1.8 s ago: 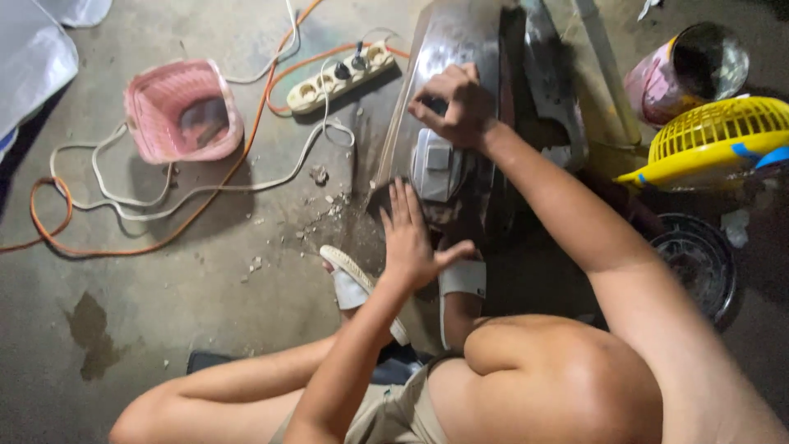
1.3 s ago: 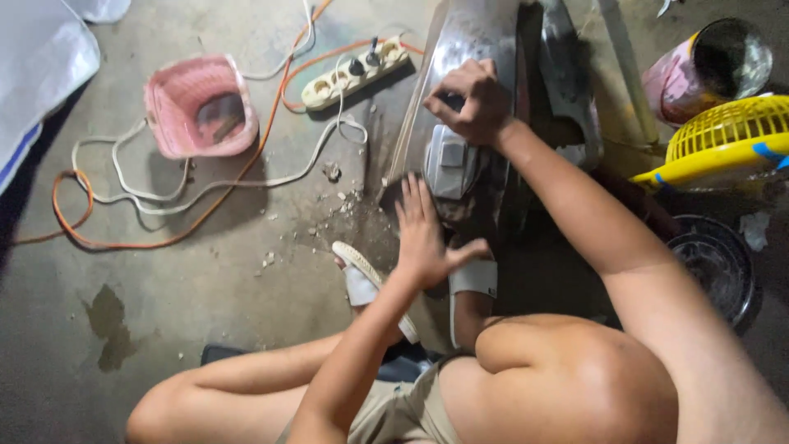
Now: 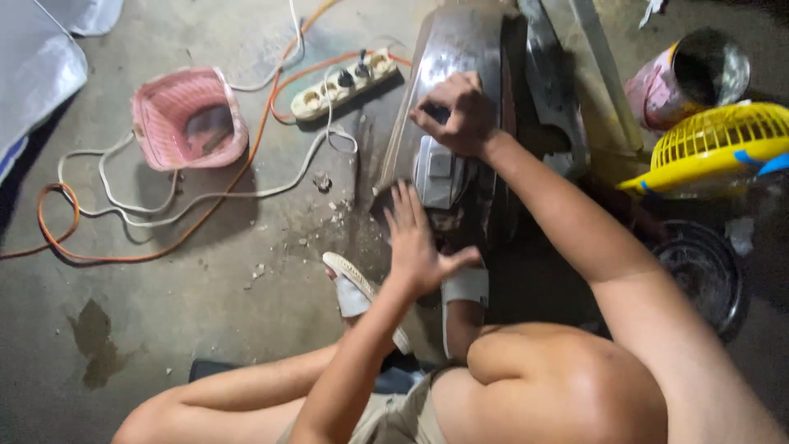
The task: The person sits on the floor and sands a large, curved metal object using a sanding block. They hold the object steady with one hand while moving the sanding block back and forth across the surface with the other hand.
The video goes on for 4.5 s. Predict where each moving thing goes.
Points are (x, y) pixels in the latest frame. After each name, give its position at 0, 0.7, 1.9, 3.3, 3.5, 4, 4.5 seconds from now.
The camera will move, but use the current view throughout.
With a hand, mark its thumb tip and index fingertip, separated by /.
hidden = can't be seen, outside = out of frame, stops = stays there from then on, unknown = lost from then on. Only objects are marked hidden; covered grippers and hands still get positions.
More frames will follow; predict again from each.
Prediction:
dark sandpaper sheet: (386, 201) (383, 202) (384, 202) (371, 172) (378, 189) (375, 184) (375, 177)
left hand: (474, 252)/(407, 190) (462, 247)/(405, 190) (472, 251)/(407, 192) (463, 217)/(393, 162) (468, 230)/(398, 168) stops

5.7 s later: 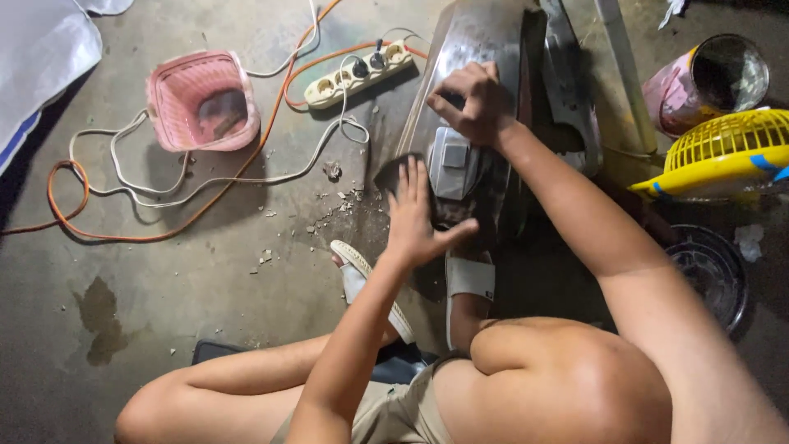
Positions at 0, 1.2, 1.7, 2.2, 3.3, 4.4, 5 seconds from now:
left hand: (473, 230)/(416, 168) (480, 228)/(410, 160) (476, 218)/(408, 155) (477, 228)/(412, 160) (482, 225)/(417, 163) (475, 208)/(410, 151) (481, 236)/(417, 166)

